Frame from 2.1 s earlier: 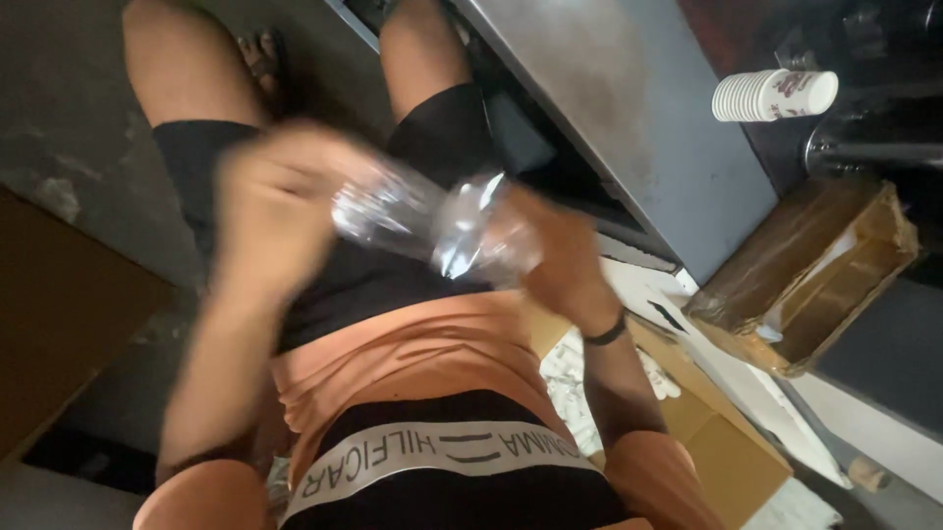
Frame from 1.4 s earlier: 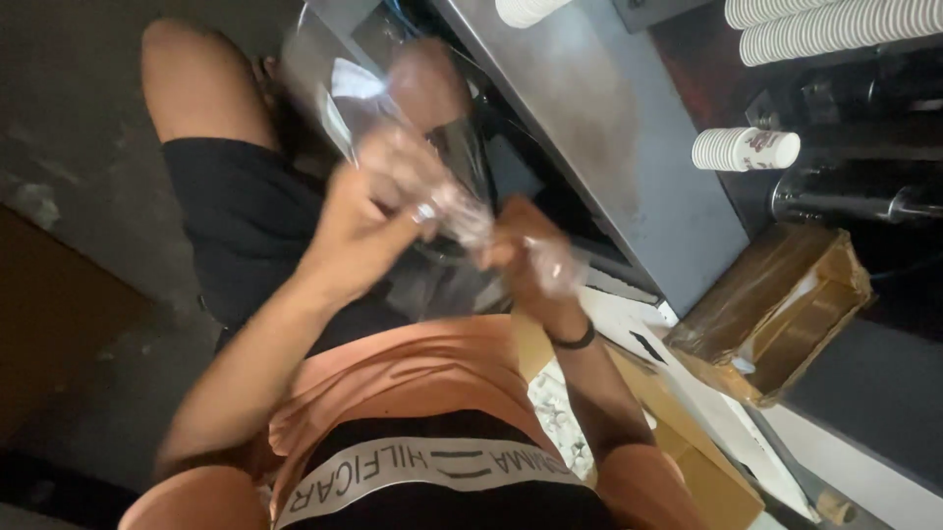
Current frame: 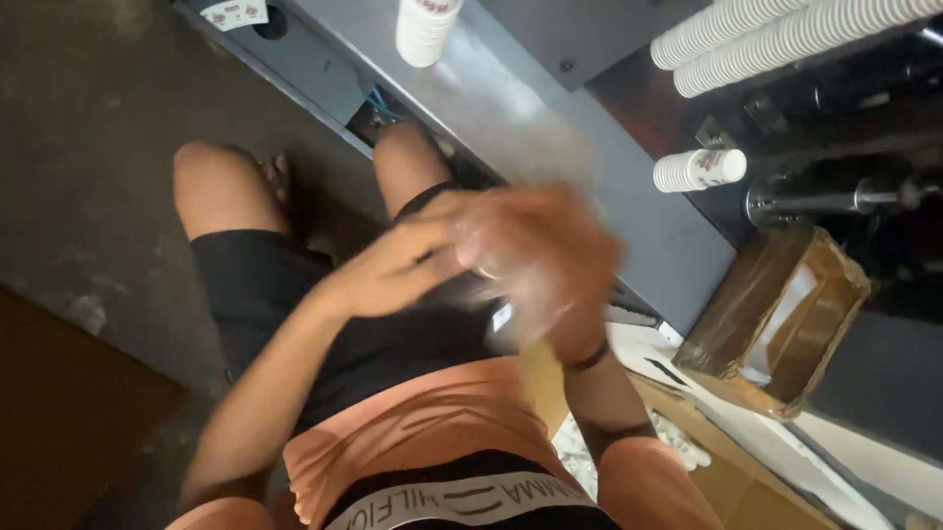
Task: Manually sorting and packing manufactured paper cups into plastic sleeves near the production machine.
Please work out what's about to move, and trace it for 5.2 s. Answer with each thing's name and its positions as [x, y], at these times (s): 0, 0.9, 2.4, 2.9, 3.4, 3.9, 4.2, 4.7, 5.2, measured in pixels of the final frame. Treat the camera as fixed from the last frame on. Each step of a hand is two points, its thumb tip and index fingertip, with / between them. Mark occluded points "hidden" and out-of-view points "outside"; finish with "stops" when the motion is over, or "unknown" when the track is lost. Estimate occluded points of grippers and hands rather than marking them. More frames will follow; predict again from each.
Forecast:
short stack of paper cups: [698, 171] [698, 171] [698, 171] [698, 171] [697, 190] [546, 97] [569, 98] outside outside
stack of printed paper cups: hidden hidden [500, 52] [438, 76] stops
stack of printed paper cups: hidden hidden hidden [629, 121] [521, 116] [504, 130] [509, 124] [499, 109] [499, 109]
stack of printed paper cups: [796, 44] [796, 44] [796, 44] [796, 44] [796, 44] [796, 44] [796, 44] [796, 44] [806, 21]
clear plastic sleeve: [523, 280] hidden [523, 142] [582, 202] [663, 211] [525, 186] [529, 186] outside [857, 57]
left hand: [471, 277]/[488, 245] [517, 298]/[515, 262] [470, 121]/[422, 75] [521, 175]/[463, 115] [505, 146]/[464, 107] [506, 160]/[464, 113] [506, 155]/[467, 113] [566, 176]/[531, 149] [590, 208]/[577, 189]

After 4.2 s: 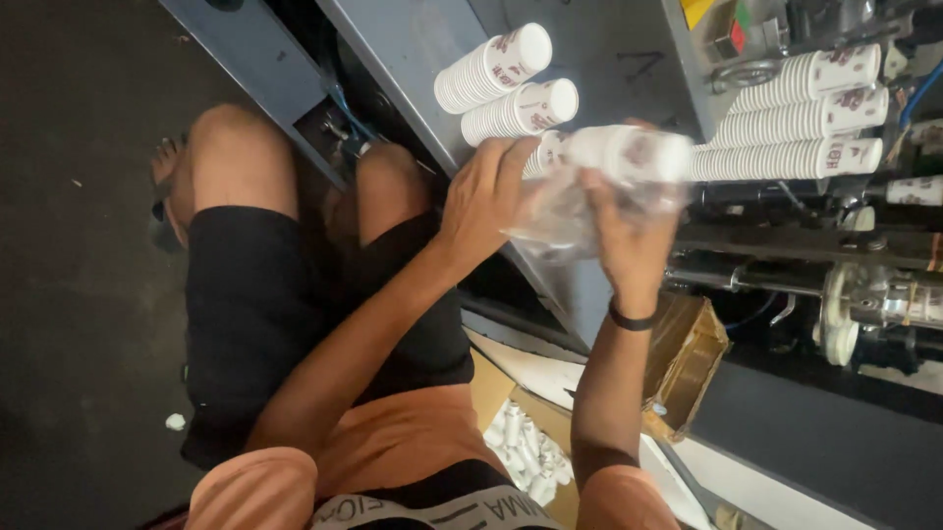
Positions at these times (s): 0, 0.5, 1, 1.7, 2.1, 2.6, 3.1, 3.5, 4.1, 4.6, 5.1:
short stack of paper cups: [631, 156] [928, 192] [878, 130] hidden hidden hidden hidden hidden hidden hidden hidden
stack of printed paper cups: [781, 159] [781, 159] [763, 146] [706, 184] [564, 180] stops
stack of printed paper cups: hidden hidden hidden hidden [775, 213] [630, 221] [576, 211] stops
stack of printed paper cups: hidden hidden hidden hidden hidden hidden [668, 277] [590, 253] [596, 256] [586, 249] [582, 240]
stack of printed paper cups: [788, 118] [788, 118] [788, 118] [788, 118] [788, 118] [788, 118] [788, 118] [788, 118] [784, 175] [769, 270] [752, 323]
clear plastic sleeve: [567, 218] [827, 194] [778, 181] [614, 260] [621, 280] [584, 284] [637, 333] [650, 261] [681, 224] [602, 307] [651, 354]
left hand: [548, 185]/[534, 140] [592, 216]/[579, 187] [602, 246]/[599, 229] [560, 206]/[547, 166] [570, 219]/[551, 182] [567, 241]/[562, 206] [589, 291]/[576, 255] [571, 268]/[573, 241] [579, 277]/[575, 247] [575, 271]/[576, 238] [585, 317]/[584, 277]
right hand: [593, 178]/[644, 143] [882, 190]/outside [826, 141]/[890, 129] [629, 205]/[676, 155] [646, 228]/[697, 179] [597, 242]/[636, 194] [640, 290]/[681, 247] [707, 203]/[722, 187] [665, 191]/[727, 178] [605, 275]/[642, 243] [666, 326]/[711, 287]

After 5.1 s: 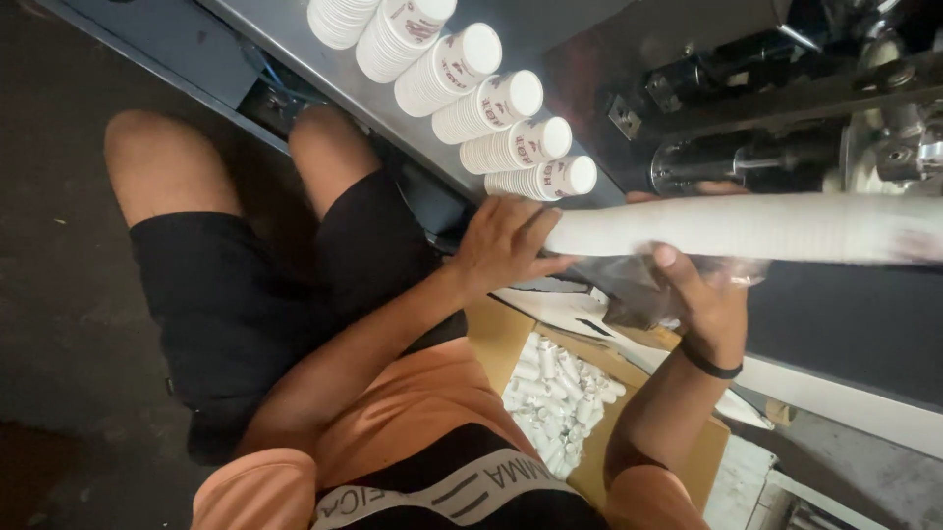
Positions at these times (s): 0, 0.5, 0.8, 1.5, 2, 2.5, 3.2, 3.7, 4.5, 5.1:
stack of printed paper cups: [744, 228] [603, 218] [651, 168] stops
stack of printed paper cups: hidden hidden [717, 247] [629, 223] [613, 221] [621, 226] [653, 197] stops
clear plastic sleeve: [641, 283] [665, 279] [694, 293] [652, 265] [634, 258] [644, 265] [660, 188] [618, 294] [458, 217] [555, 249]
left hand: [572, 253]/[552, 212] [563, 237]/[556, 207] [584, 269]/[571, 237] [570, 264]/[592, 251] [560, 262]/[588, 247] [567, 251]/[574, 218] [560, 241]/[561, 216] [620, 285]/[611, 272] [487, 286]/[473, 286] [549, 267]/[541, 262]
right hand: [651, 249]/[700, 190] [612, 247]/[656, 203] [653, 273]/[685, 228] [597, 256]/[640, 211] [589, 255]/[597, 227] [586, 252]/[631, 197] [631, 159]/[686, 133] [576, 310]/[621, 248] [506, 270]/[505, 262] [581, 278]/[577, 256]

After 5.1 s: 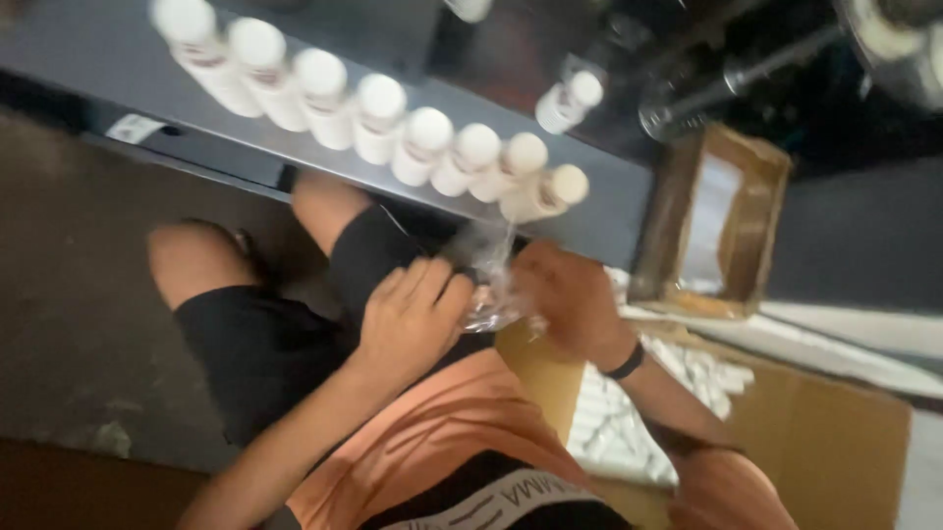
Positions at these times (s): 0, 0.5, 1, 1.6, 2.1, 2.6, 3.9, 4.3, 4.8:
stack of printed paper cups: [544, 194] [559, 254] [509, 319] [422, 332] hidden hidden hidden hidden hidden
clear plastic sleeve: [486, 277] [556, 249] [506, 319] [422, 338] hidden hidden hidden hidden hidden
clear plastic sleeve: hidden hidden [418, 432] [512, 329] [455, 317] [399, 298] [402, 273] [389, 249] [425, 279]
left hand: [473, 297]/[464, 294] [497, 294]/[518, 268] [455, 338]/[453, 315] [408, 321]/[409, 309] [390, 318]/[410, 303] [361, 344]/[360, 353] [423, 313]/[401, 324] [417, 309]/[396, 309] [436, 296]/[438, 287]
right hand: [535, 300]/[518, 278] [575, 309]/[566, 275] [423, 391]/[415, 374] [502, 314]/[499, 271] [466, 343]/[454, 281] [479, 327]/[479, 319] [471, 300]/[479, 290] [458, 320]/[459, 277] [450, 299]/[461, 308]

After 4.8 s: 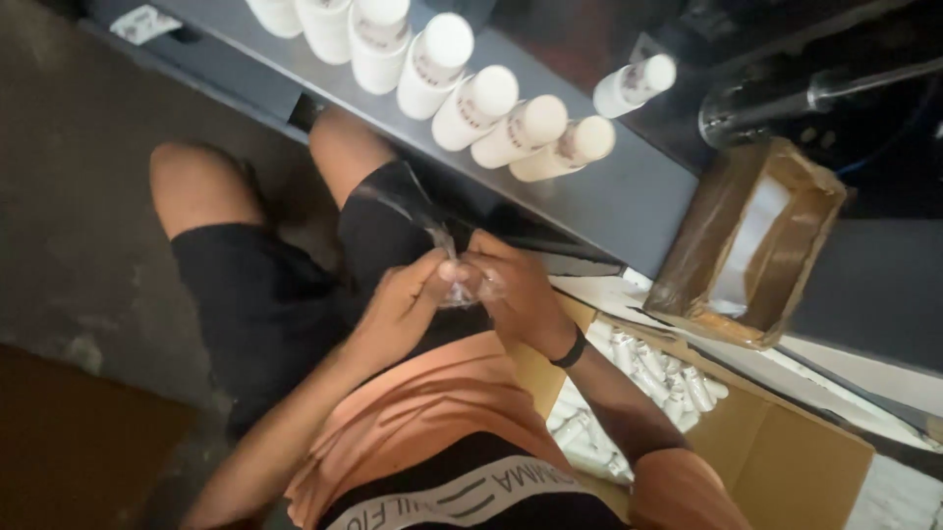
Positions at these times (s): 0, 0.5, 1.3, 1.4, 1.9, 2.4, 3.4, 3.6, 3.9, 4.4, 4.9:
stack of printed paper cups: [519, 131] [519, 131] [519, 131] [519, 131] [519, 131] [519, 131] [519, 131] [514, 127] [501, 200] [453, 272] [254, 272]
stack of printed paper cups: [563, 150] [571, 160] [467, 278] [448, 270] [279, 266] hidden hidden hidden hidden hidden hidden
clear plastic sleeve: [435, 243] [564, 165] [488, 267] [461, 273] [279, 268] hidden hidden hidden hidden hidden hidden
clear plastic sleeve: hidden hidden hidden hidden [487, 262] [421, 272] [444, 202] [529, 191] [496, 184] [449, 272] [252, 271]
left hand: [446, 263]/[448, 252] [547, 230]/[586, 201] [485, 308]/[503, 267] [471, 303]/[476, 233] [323, 266]/[334, 261] [398, 268]/[398, 271] [451, 250]/[441, 247] [498, 206]/[511, 184] [452, 236]/[475, 210] [457, 296]/[467, 272] [376, 280]/[388, 259]
right hand: [460, 266]/[470, 277] [609, 167]/[599, 130] [516, 258]/[522, 243] [509, 262]/[505, 247] [493, 286]/[517, 195] [457, 293]/[465, 237] [470, 266]/[485, 243] [555, 155]/[565, 124] [518, 224]/[529, 200] [464, 294]/[463, 274] [758, 204]/[766, 191]

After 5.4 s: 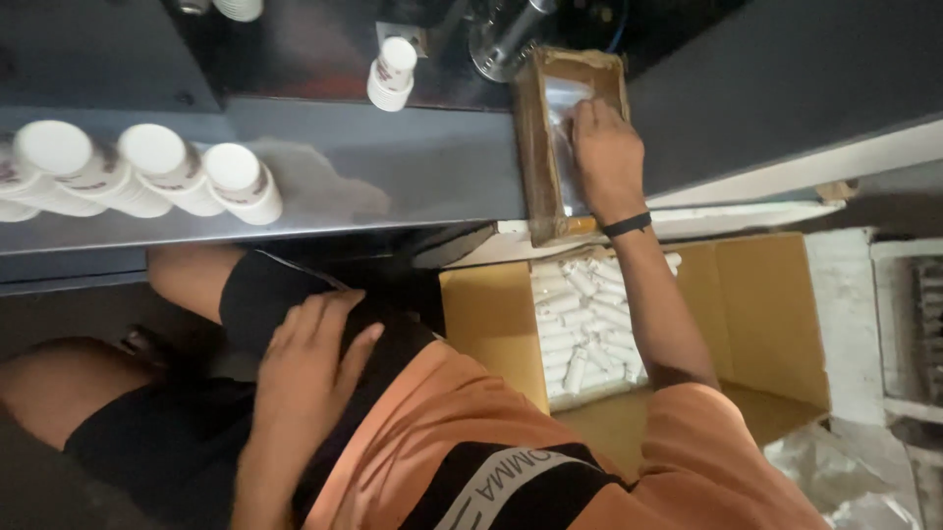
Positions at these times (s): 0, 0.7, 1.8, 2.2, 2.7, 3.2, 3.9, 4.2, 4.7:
stack of printed paper cups: [217, 176] [217, 176] [217, 176] [217, 176] [217, 176] [264, 232] [323, 396] [64, 415] hidden
clear plastic sleeve: [567, 125] [386, 314] [142, 363] [223, 364] [187, 301] [268, 223] [323, 390] [64, 415] hidden
clear plastic sleeve: hidden hidden hidden hidden hidden hidden hidden [558, 123] [549, 178]
left hand: [378, 335]/[359, 297] [340, 332]/[321, 309] [239, 364]/[242, 371] [194, 364]/[186, 374] [243, 308]/[231, 281] [262, 317]/[256, 289] [314, 361]/[308, 335] [283, 465]/[283, 436] [420, 311]/[382, 260]
right hand: [578, 127]/[578, 120] [403, 273]/[384, 262] [218, 342]/[225, 313] [273, 362]/[287, 354] [279, 277]/[269, 253] [291, 318]/[293, 300] [324, 361]/[312, 330] [564, 124]/[561, 110] [537, 225]/[526, 216]

